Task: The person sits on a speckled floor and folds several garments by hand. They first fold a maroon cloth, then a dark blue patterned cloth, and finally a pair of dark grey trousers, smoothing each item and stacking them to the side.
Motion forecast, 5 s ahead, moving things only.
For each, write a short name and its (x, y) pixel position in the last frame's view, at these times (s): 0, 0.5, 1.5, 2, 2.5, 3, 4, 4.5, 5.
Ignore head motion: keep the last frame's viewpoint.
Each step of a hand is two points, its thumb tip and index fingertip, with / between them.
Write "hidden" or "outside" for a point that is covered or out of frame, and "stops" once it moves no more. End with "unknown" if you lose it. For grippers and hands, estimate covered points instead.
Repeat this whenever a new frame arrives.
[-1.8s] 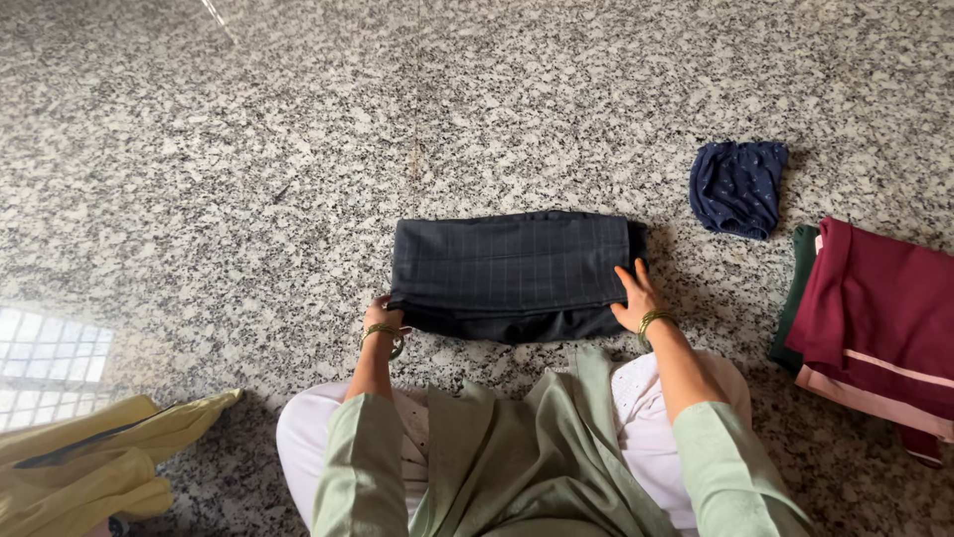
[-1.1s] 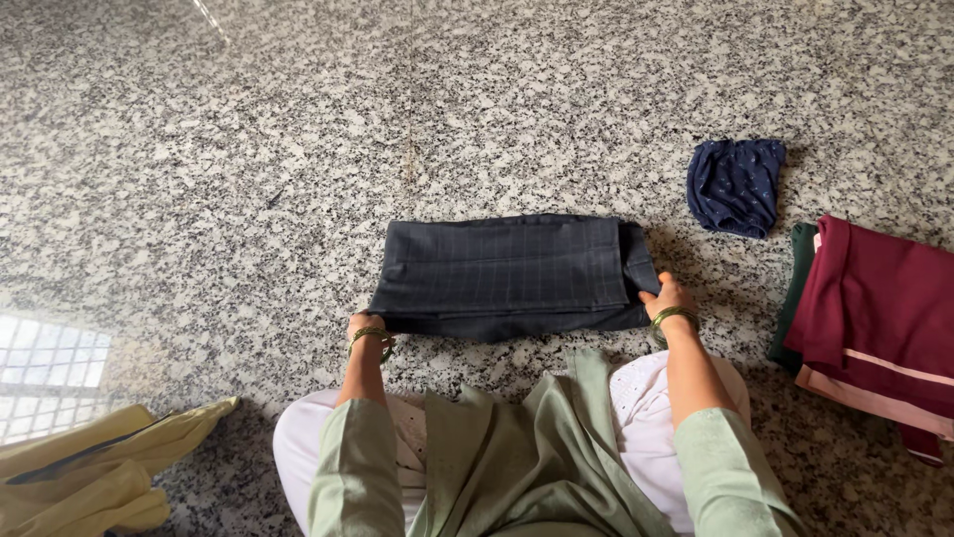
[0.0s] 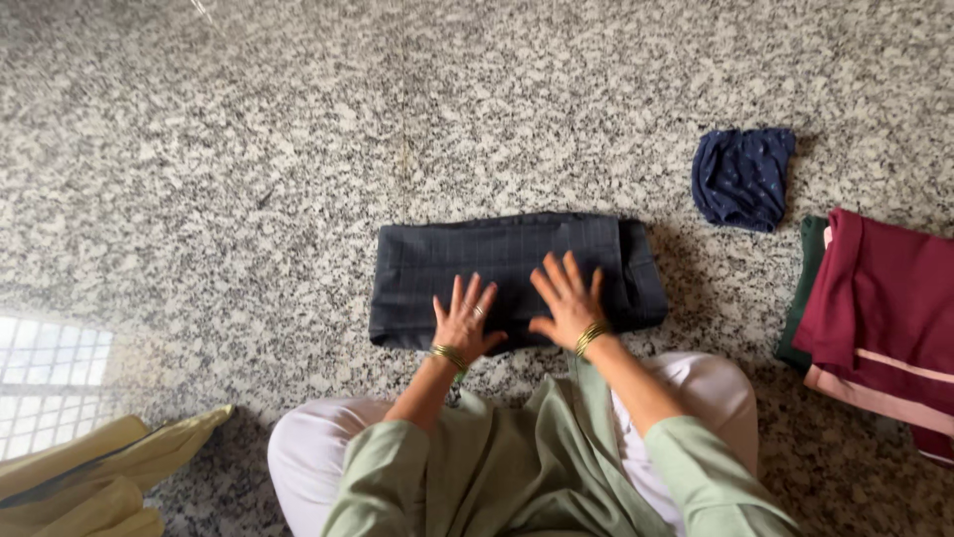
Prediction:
left hand: (498, 339)/(482, 284) (488, 360)/(461, 292) (514, 336)/(499, 294) (509, 355)/(479, 297) (463, 361)/(418, 297) (445, 363)/(395, 299) (500, 307)/(490, 263) (473, 312)/(438, 249) (429, 302)/(389, 272)
right hand: (540, 324)/(542, 273) (545, 341)/(543, 282) (517, 336)/(508, 294) (529, 346)/(534, 280) (582, 336)/(589, 262) (582, 335)/(591, 261) (503, 311)/(499, 258) (526, 313)/(534, 241) (592, 283)/(629, 239)

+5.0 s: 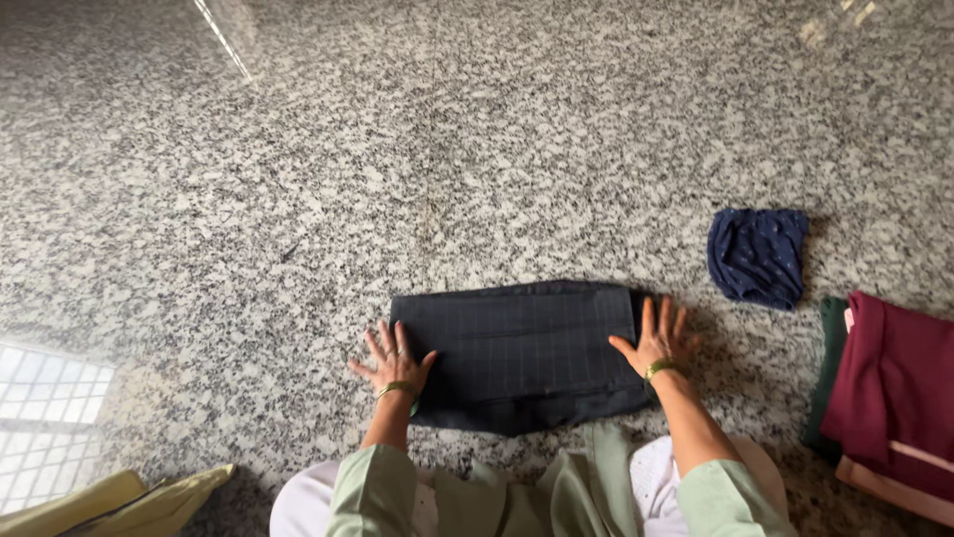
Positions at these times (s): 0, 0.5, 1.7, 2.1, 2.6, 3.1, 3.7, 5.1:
left hand: (440, 352)/(400, 320) (531, 392)/(514, 351) (532, 396)/(500, 350) (491, 410)/(447, 354) (472, 412)/(423, 356) unknown
right hand: (606, 337)/(643, 294) (525, 406)/(530, 348) (530, 405)/(536, 344) (575, 416)/(581, 336) (596, 412)/(603, 328) unknown

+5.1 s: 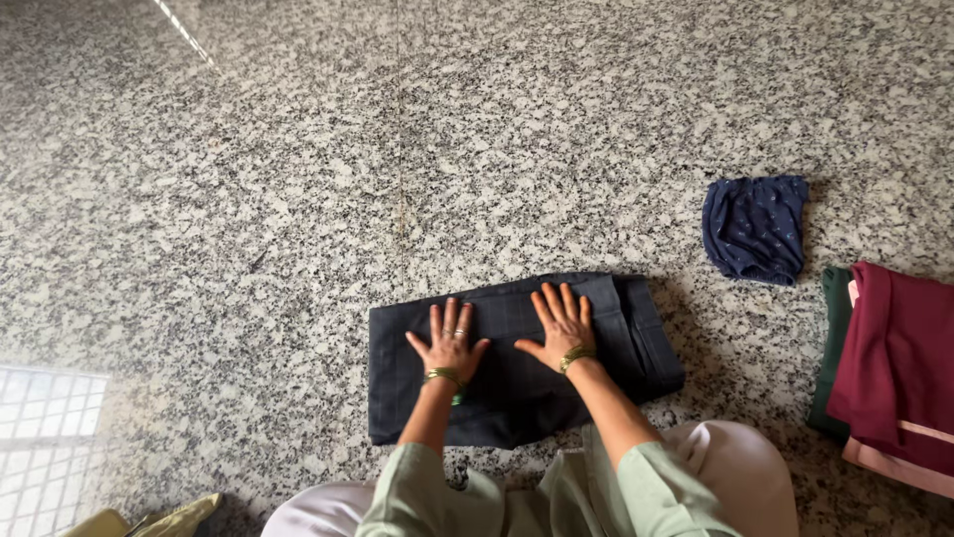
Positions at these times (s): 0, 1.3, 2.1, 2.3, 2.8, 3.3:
dark grey checked trousers: (519, 361) (519, 361) (510, 358) (518, 361) (559, 359) (589, 345)
left hand: (488, 342)/(466, 305) (426, 373)/(390, 354) (394, 366)/(369, 374) (414, 358)/(399, 357) (526, 404)/(528, 389) (549, 423)/(542, 378)
right hand: (519, 341)/(537, 291) (534, 373)/(552, 326) (508, 422)/(505, 372) (505, 392)/(511, 355) (525, 365)/(521, 349) (650, 329)/(660, 313)

